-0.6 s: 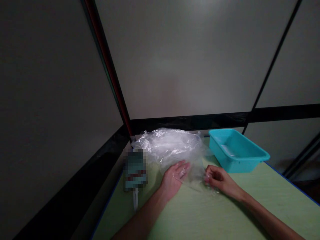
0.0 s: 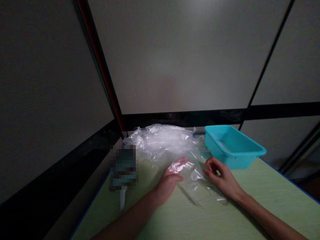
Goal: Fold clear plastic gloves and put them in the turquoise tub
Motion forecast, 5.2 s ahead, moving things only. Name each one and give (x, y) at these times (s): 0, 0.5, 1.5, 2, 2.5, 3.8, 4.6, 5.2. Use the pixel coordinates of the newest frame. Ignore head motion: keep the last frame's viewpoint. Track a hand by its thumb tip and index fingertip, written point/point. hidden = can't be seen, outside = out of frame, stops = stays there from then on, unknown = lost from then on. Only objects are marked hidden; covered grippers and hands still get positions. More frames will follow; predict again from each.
clear plastic glove: (191, 175) (186, 173) (192, 193) (191, 187) (191, 187) (188, 194) (189, 196) (190, 200)
left hand: (182, 177)/(186, 160) (185, 190)/(186, 159) (180, 202)/(195, 168) (175, 175)/(176, 159) (192, 195)/(194, 175) (195, 200)/(198, 182) (189, 199)/(196, 181) (197, 210)/(198, 181)
right hand: (204, 169)/(208, 171) (200, 184)/(196, 184) (208, 173)/(203, 157) (205, 173)/(204, 156) (217, 170)/(209, 149) (213, 191)/(210, 178) (201, 206)/(204, 203) (209, 180)/(215, 178)

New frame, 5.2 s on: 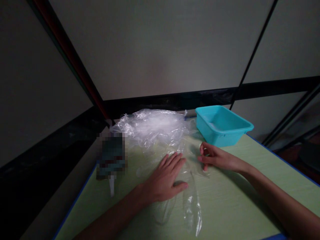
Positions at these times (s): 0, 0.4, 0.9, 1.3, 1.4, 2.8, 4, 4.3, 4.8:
clear plastic glove: (180, 179) (181, 179) (181, 179) (181, 180) (180, 180) (181, 184) (183, 185) (183, 185) (181, 186)
left hand: (186, 187)/(188, 162) (186, 186)/(187, 162) (186, 184)/(187, 162) (186, 184)/(187, 162) (187, 184)/(187, 162) (174, 182)/(174, 160) (173, 176)/(172, 157) (177, 182)/(174, 159) (172, 181)/(171, 158)
right hand: (198, 159)/(203, 157) (207, 145)/(214, 150) (207, 147)/(212, 157) (214, 161)/(205, 171) (231, 170)/(210, 177) (180, 186)/(174, 161) (192, 177)/(187, 153) (191, 181)/(186, 155) (185, 182)/(184, 155)

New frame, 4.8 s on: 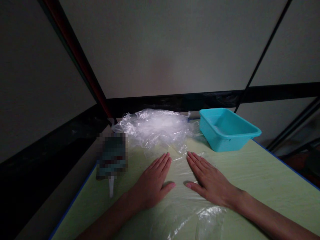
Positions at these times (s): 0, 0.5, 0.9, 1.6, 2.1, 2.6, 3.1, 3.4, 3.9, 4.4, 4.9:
clear plastic glove: (182, 191) (183, 190) (183, 189) (181, 188) (180, 187) (181, 187) (181, 187) (183, 190) (184, 190) (183, 184) (182, 180)
left hand: (173, 184)/(173, 161) (172, 185)/(172, 160) (172, 185)/(172, 160) (165, 176)/(164, 153) outside/(216, 221) outside/(219, 239) outside (188, 204)/(197, 206) (187, 199)/(193, 204) (177, 189)/(187, 180) (191, 233)/(204, 196)
right hand: (187, 186)/(186, 158) (193, 182)/(193, 155) (204, 168)/(204, 148) (201, 175)/(199, 152) (198, 180)/(189, 159) (201, 182)/(194, 157) (205, 176)/(196, 155) (212, 203)/(203, 191) (230, 203)/(212, 203) (208, 179)/(202, 172) (210, 180)/(208, 185)

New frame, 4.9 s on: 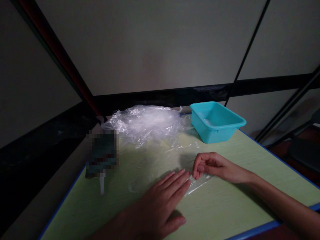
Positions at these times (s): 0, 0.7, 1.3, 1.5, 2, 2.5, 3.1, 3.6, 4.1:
clear plastic glove: (173, 172) (174, 171) (174, 171) (173, 171) (174, 171) (175, 174) (179, 177) (179, 179) (181, 179)
left hand: (182, 220)/(193, 185) (184, 227)/(195, 189) (184, 226)/(194, 190) (185, 227)/(195, 190) (183, 224)/(192, 195) (185, 233)/(195, 202) (179, 211)/(183, 204) (169, 191)/(170, 200) (170, 190)/(171, 199)
right hand: (198, 170)/(196, 174) (208, 159)/(219, 174) (205, 156)/(212, 166) (205, 160)/(214, 170) (207, 163)/(216, 173) (213, 174)/(222, 182) (213, 167)/(219, 174) (189, 183)/(191, 189) (200, 182)/(203, 186)

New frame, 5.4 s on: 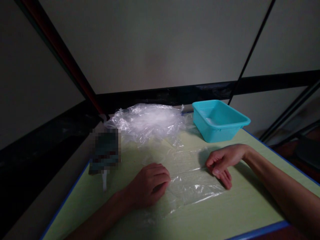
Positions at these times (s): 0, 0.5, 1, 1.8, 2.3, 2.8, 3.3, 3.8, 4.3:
left hand: (168, 181)/(170, 189) (156, 157)/(160, 152) (159, 156)/(162, 150) (157, 155)/(160, 153) (159, 160)/(162, 148) (161, 163)/(166, 158) (158, 162)/(161, 162) (157, 162)/(164, 154) (158, 169)/(165, 161)
right hand: (213, 175)/(221, 178) (214, 171)/(218, 173) (212, 173)/(217, 175) (212, 172)/(214, 175) (212, 172)/(212, 174) (210, 171)/(212, 173) (210, 171)/(212, 172) (211, 172)/(209, 173) (206, 165)/(208, 169)

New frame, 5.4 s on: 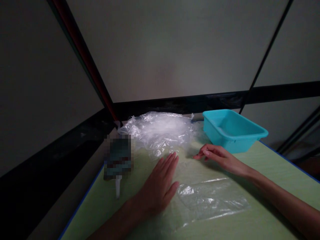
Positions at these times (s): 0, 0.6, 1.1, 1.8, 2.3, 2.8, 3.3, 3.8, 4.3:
clear plastic glove: (196, 189) (192, 191) (186, 203) (193, 204) (197, 202) (197, 200) stops
left hand: (175, 182)/(179, 160) (166, 169)/(171, 155) (168, 172)/(174, 159) unknown
right hand: (204, 152)/(200, 157) (205, 182)/(194, 180) (205, 211)/(190, 206) (201, 176)/(190, 173) (202, 170)/(192, 168) (196, 172)/(187, 164) (200, 159)/(194, 155) (201, 152)/(198, 145) (187, 142)/(185, 143)

